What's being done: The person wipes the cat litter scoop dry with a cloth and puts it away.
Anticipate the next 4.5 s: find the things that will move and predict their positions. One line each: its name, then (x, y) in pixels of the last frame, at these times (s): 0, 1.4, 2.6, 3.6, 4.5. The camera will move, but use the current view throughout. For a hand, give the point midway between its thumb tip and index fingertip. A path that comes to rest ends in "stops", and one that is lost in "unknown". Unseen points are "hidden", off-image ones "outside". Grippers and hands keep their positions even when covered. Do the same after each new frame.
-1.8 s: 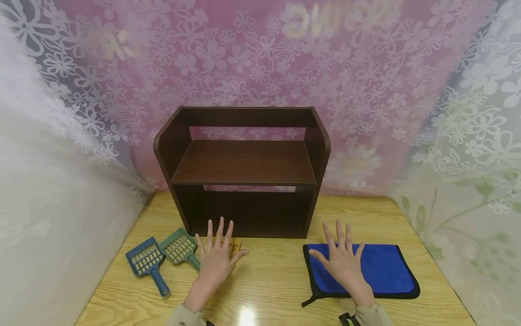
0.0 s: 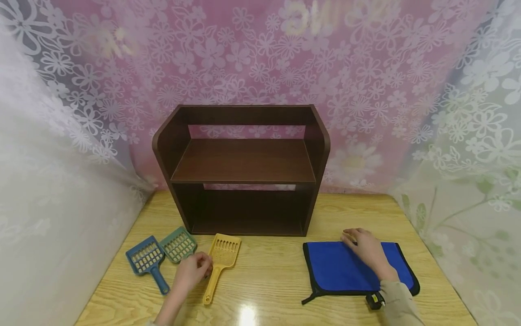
yellow litter scoop: (222, 259) (223, 254) (226, 256) (233, 247) (250, 251)
blue cloth with black trim: (358, 268) (357, 265) (362, 254) (349, 245) (345, 253)
left hand: (218, 261) (223, 270) (225, 260) (232, 256) (249, 258)
right hand: (347, 235) (353, 244) (373, 226) (367, 222) (334, 227)

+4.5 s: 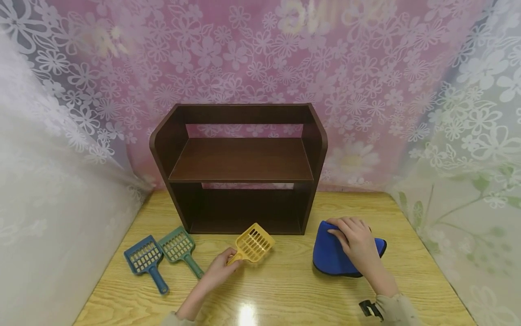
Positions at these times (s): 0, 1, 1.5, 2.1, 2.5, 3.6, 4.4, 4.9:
yellow litter scoop: (247, 249) (271, 245) (269, 244) (268, 246) (268, 245) (273, 244) (269, 241) (268, 242)
blue cloth with black trim: (342, 251) (324, 237) (319, 241) (310, 237) (310, 235) (318, 235) (308, 231) (307, 227)
left hand: (248, 257) (266, 253) (271, 250) (273, 248) (273, 247) (277, 249) (272, 247) (269, 247)
right hand: (332, 225) (301, 217) (282, 229) (271, 237) (274, 239) (280, 231) (279, 248) (287, 245)

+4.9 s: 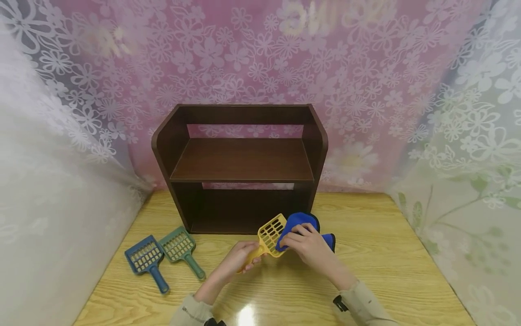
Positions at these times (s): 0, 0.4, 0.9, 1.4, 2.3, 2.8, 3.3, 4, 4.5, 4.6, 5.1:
yellow litter scoop: (269, 242) (270, 243) (277, 248) (267, 240) (281, 243) (282, 247) (277, 241) (284, 244) (283, 253) (283, 253) (290, 251)
blue cloth with black trim: (308, 226) (311, 244) (311, 243) (310, 255) (301, 265) (301, 264) (306, 266) (301, 263) (316, 256) (317, 257) (278, 271)
left hand: (269, 247) (270, 249) (274, 252) (266, 245) (277, 250) (276, 253) (272, 247) (275, 251) (273, 255) (273, 255) (280, 253)
right hand: (288, 245) (296, 238) (293, 232) (301, 229) (310, 221) (308, 219) (312, 228) (309, 219) (304, 218) (301, 220) (286, 232)

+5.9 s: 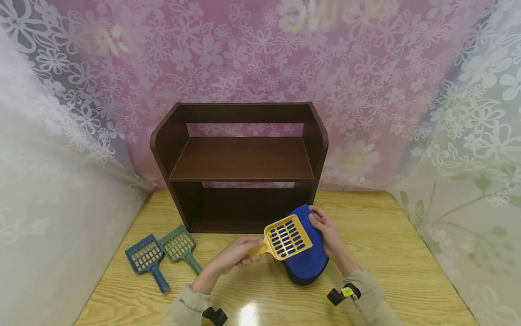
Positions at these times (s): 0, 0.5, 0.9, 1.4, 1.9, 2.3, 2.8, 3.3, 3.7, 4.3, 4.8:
yellow litter scoop: (279, 241) (275, 232) (274, 227) (271, 219) (271, 216) (278, 224) (280, 234) (284, 236) (278, 233) (248, 223) (222, 208)
blue cloth with black trim: (308, 253) (297, 252) (294, 248) (281, 257) (278, 261) (289, 250) (300, 248) (295, 258) (302, 255) (309, 250) (308, 251)
left hand: (271, 246) (271, 239) (271, 236) (270, 227) (270, 227) (276, 234) (276, 241) (278, 243) (272, 240) (244, 232) (219, 218)
right hand: (312, 212) (313, 215) (318, 217) (301, 227) (298, 229) (314, 217) (319, 212) (311, 218) (309, 219) (302, 225) (300, 226)

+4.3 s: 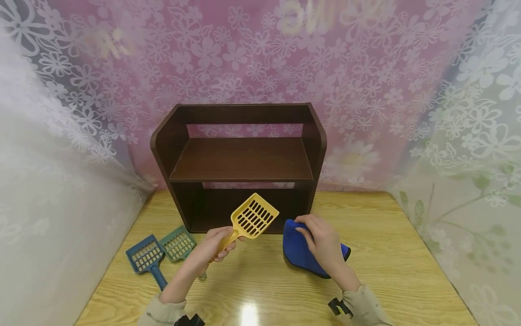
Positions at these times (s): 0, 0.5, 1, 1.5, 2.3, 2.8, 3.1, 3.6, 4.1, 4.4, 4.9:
yellow litter scoop: (247, 223) (222, 208) (204, 174) (204, 153) (203, 149) stops
left hand: (243, 232) (219, 218) (204, 185) (201, 158) (206, 152) (201, 153) (195, 152) (184, 168) (182, 202) (188, 222) (192, 249)

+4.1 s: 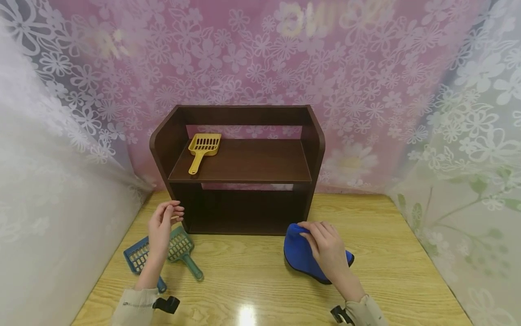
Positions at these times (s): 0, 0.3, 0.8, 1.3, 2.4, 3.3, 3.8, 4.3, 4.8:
green litter scoop: (180, 249) (180, 249) (180, 249) (180, 249) (174, 248) (190, 251) (208, 247) (222, 243) (237, 236)
left hand: (181, 203) (187, 222) (190, 249) (191, 261) (185, 254) (196, 261) (213, 258) (229, 252) (239, 247)

